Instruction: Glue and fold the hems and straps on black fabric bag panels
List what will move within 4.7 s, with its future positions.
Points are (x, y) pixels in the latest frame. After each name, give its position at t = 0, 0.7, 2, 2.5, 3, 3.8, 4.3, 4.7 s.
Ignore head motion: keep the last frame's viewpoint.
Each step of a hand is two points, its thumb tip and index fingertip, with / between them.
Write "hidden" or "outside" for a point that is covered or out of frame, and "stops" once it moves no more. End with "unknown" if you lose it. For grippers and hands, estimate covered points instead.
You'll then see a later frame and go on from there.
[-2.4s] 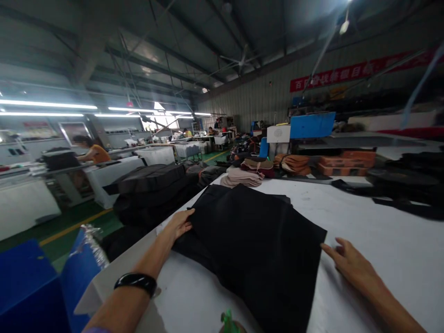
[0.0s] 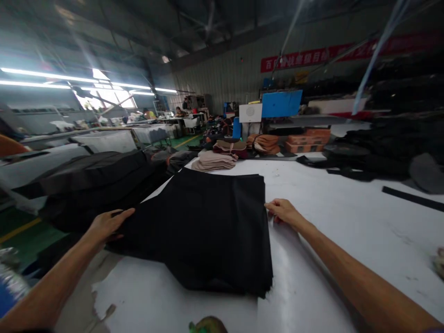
black fabric bag panel: (207, 225) (205, 223) (205, 212) stops
black fabric bag panel: hidden hidden outside (438, 319) (432, 317) (427, 304) outside outside
left hand: (134, 211)/(132, 212) (137, 196)/(138, 198) unknown
right hand: (264, 204)/(267, 210) (252, 293)/(243, 249) unknown

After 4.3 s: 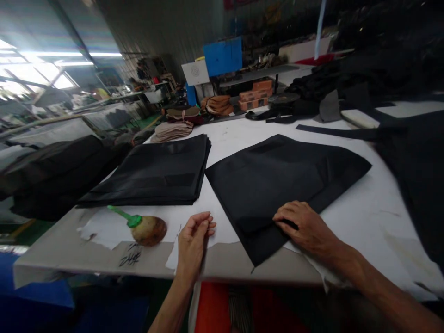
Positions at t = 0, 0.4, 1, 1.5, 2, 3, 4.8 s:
left hand: (210, 220)/(208, 216) (236, 256)/(246, 242) (283, 278)/(272, 246) (280, 272)/(277, 252) (280, 272)/(278, 253) (249, 240)/(252, 237) (219, 221)/(226, 217)
right hand: (278, 220)/(273, 221) (278, 225)/(271, 225) (279, 226)/(272, 224) (265, 225)/(265, 203) (266, 225)/(266, 203) (266, 231)/(264, 206) unknown

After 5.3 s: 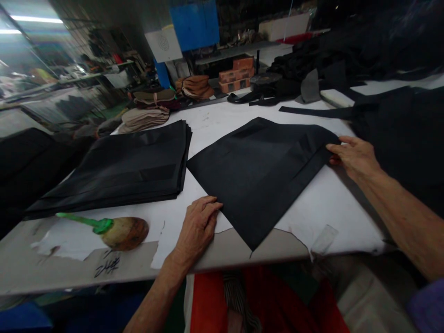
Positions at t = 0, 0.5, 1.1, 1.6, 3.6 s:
black fabric bag panel: (260, 171) (267, 171) (269, 170) (265, 173) (264, 203)
left hand: (214, 213)/(222, 206) (227, 220)/(239, 211) (232, 223)/(247, 217) (236, 221)/(235, 193) (193, 227)/(204, 219)
right hand: (325, 147)/(335, 138) (330, 142)/(342, 133) (336, 131)/(334, 133) (334, 138)/(329, 140) (362, 176)/(355, 177)

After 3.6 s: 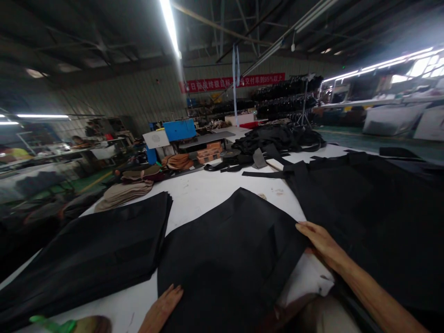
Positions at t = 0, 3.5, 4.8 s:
black fabric bag panel: (232, 264) (72, 177) (99, 240)
left hand: (169, 311)/(182, 299) outside (48, 245)/(49, 252)
right hand: (294, 225)/(293, 225) (153, 151)/(163, 156) (155, 200)/(160, 204)

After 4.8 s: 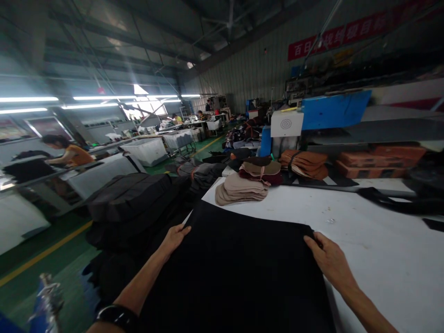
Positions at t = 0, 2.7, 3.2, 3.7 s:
black fabric bag panel: (239, 273) outside stops

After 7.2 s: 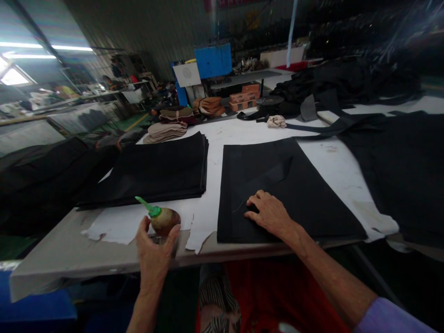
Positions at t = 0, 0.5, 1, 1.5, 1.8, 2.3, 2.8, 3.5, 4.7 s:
black fabric bag panel: (274, 190) (274, 190) (274, 190) (274, 190) (272, 188) (262, 182) (262, 179) (264, 175) (261, 177)
glue bottle with green nozzle: (165, 222) (165, 223) (228, 236) (342, 261) outside (443, 309) (442, 279) (404, 249) (416, 242)
right hand: (246, 214)/(249, 206) (243, 214)/(246, 202) (237, 235)/(235, 215) (378, 291)/(330, 248) outside/(443, 285) outside/(433, 291) (438, 283)/(426, 259) (385, 244)/(400, 231) (396, 234)/(414, 230)

